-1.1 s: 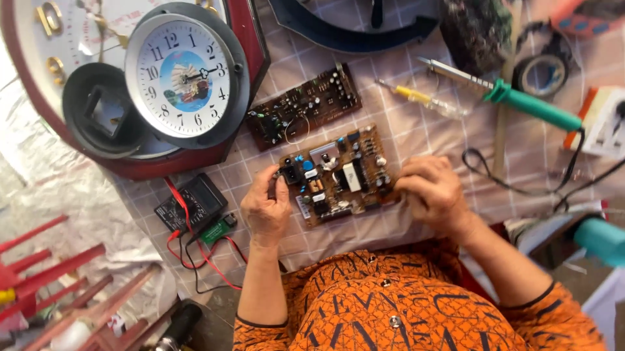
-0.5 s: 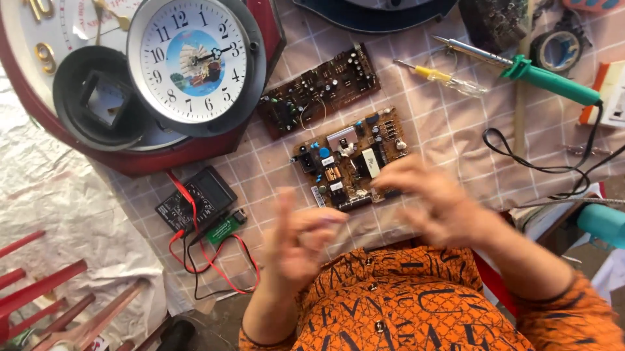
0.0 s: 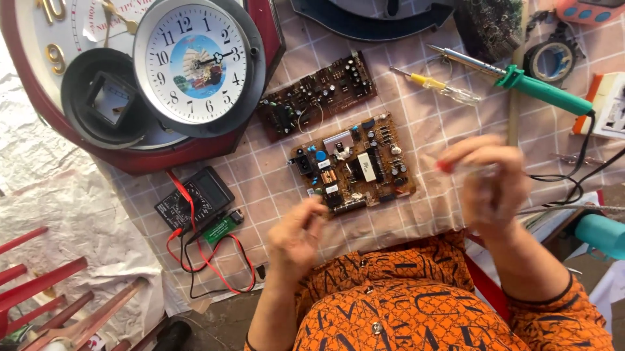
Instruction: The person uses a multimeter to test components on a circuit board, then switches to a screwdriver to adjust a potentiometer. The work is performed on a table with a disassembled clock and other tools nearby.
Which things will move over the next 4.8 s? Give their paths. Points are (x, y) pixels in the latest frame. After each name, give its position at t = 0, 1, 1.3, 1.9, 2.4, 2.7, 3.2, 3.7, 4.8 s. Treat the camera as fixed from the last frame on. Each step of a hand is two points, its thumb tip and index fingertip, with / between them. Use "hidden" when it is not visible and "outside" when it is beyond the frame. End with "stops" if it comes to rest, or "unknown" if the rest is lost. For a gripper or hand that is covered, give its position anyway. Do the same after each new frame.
small screwdriver with red and clear handle: (444, 167) (420, 164) (423, 163) (405, 182) (398, 186) (407, 184) (414, 181) (407, 175) (402, 165)
left hand: (322, 219)/(322, 208) (302, 202)/(305, 193) (303, 202)/(306, 192) (376, 219)/(378, 206) (403, 216)/(404, 206) (433, 216)/(432, 208) (421, 205)/(438, 201) (423, 208)/(419, 201) (397, 195)/(405, 181)
right hand: (470, 159)/(467, 166) (435, 172)/(425, 169) (436, 169)/(430, 167) (407, 174)/(411, 175) (400, 180)/(389, 175) (401, 186)/(389, 177) (412, 166)/(403, 165) (437, 136)/(426, 135) (440, 127)/(430, 125)

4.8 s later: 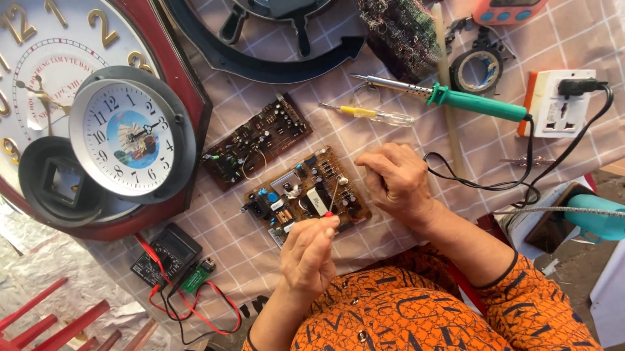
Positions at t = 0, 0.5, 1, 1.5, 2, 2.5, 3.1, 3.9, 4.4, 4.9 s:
small screwdriver with red and clear handle: (329, 214) (332, 218) (332, 218) (330, 219) (331, 218) (330, 217) (328, 219) (329, 218) (267, 242) (266, 229)
left hand: (329, 244)/(331, 231) (332, 246)/(330, 242) (335, 245)/(330, 242) (333, 249)/(338, 245) (332, 246)/(330, 243) (330, 247)/(330, 242) (331, 246)/(331, 244) (328, 246)/(330, 242) (257, 265)/(247, 268) (264, 252)/(258, 251)

